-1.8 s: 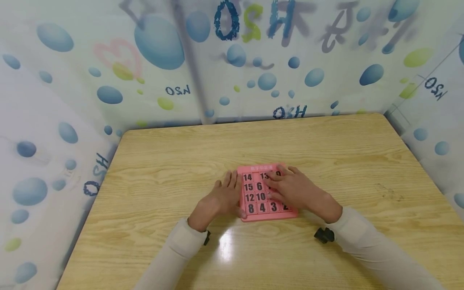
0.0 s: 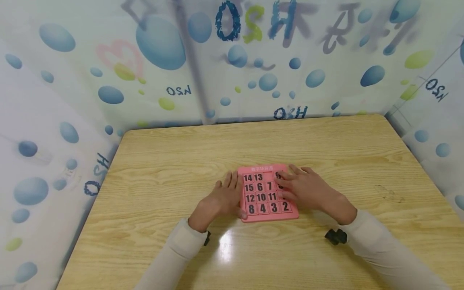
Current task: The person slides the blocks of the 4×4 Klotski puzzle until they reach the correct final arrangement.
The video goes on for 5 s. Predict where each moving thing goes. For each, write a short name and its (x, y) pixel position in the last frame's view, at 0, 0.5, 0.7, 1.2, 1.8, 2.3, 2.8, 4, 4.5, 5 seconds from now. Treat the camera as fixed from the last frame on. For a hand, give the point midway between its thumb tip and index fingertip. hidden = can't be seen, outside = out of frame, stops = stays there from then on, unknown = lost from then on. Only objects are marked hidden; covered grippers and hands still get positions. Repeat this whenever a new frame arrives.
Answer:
pink tile number 5: (281, 186) hidden hidden hidden (281, 185) (279, 179) (278, 175) stops
pink tile number 1: hidden hidden hidden hidden hidden (283, 195) hidden (283, 195) (281, 189) (280, 186)
right hand: (274, 187) (268, 188) (265, 189) (269, 188) (278, 198) (277, 192) (275, 187) (280, 207) (279, 200) (279, 197)

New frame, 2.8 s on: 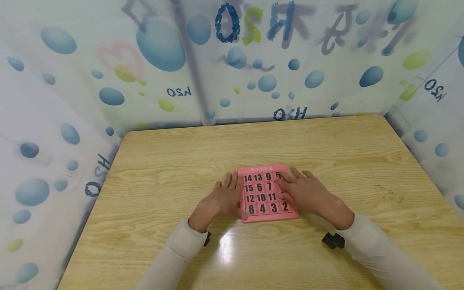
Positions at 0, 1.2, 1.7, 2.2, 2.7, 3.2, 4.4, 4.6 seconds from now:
pink tile number 1: hidden (282, 195) (281, 189) (280, 186) stops
pink tile number 2: (285, 207) (285, 207) (285, 207) (285, 207) (285, 205) (284, 202) (283, 195) (283, 195)
right hand: (275, 188) (280, 207) (279, 200) (278, 197) (283, 216) (282, 216) (271, 221) (272, 223)

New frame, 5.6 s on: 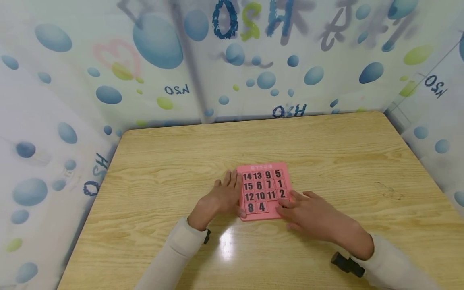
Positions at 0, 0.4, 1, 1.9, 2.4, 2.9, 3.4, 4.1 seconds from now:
pink tile number 4: (262, 207) (262, 207) (268, 206) hidden hidden (273, 205) hidden hidden
pink tile number 8: (250, 208) (250, 208) (250, 208) (250, 208) (252, 208) (260, 207) hidden hidden
right hand: (277, 219) (260, 219) (262, 220) (263, 219) (252, 221) (261, 220) (253, 212) (249, 212)

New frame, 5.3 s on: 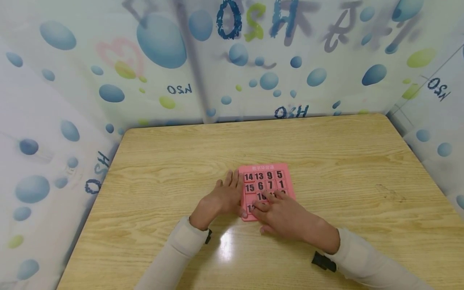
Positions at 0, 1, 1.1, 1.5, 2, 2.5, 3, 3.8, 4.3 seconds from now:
pink tile number 14: (249, 177) (249, 177) (249, 177) (249, 177) (249, 177) (248, 179) (248, 182) (249, 188) (249, 188)
pink tile number 15: (250, 188) (249, 191) (250, 192) (250, 197) stops
right hand: (251, 220) (247, 205) (247, 206) (249, 212) (248, 206) (247, 191) (246, 195) (248, 200) (255, 189)

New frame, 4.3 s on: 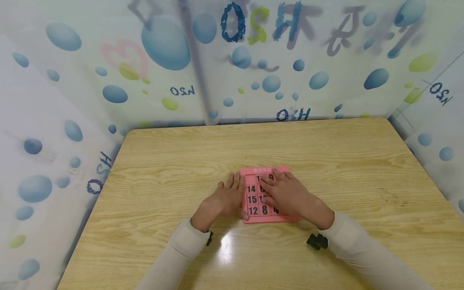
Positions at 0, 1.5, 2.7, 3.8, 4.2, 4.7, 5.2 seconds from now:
pink tile number 13: (260, 179) (250, 180) stops
pink tile number 9: (271, 177) hidden (268, 178) (261, 179) stops
right hand: (257, 191) (247, 192) (267, 190) (260, 189) (275, 185) (277, 187) (273, 188)

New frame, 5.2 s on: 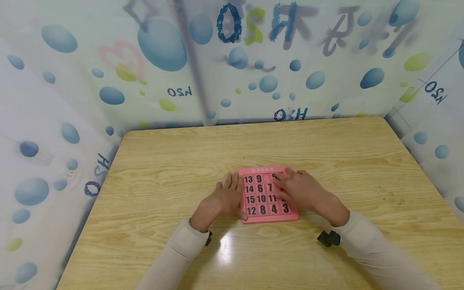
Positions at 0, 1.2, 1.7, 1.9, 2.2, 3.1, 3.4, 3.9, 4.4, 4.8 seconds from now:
pink tile number 1: hidden hidden (281, 186) (280, 186) (280, 186) (280, 181) (279, 177) stops
right hand: (271, 188) (265, 188) (279, 198) (279, 199) (278, 198) (278, 193) (277, 189) (276, 188) (278, 200) (280, 207)

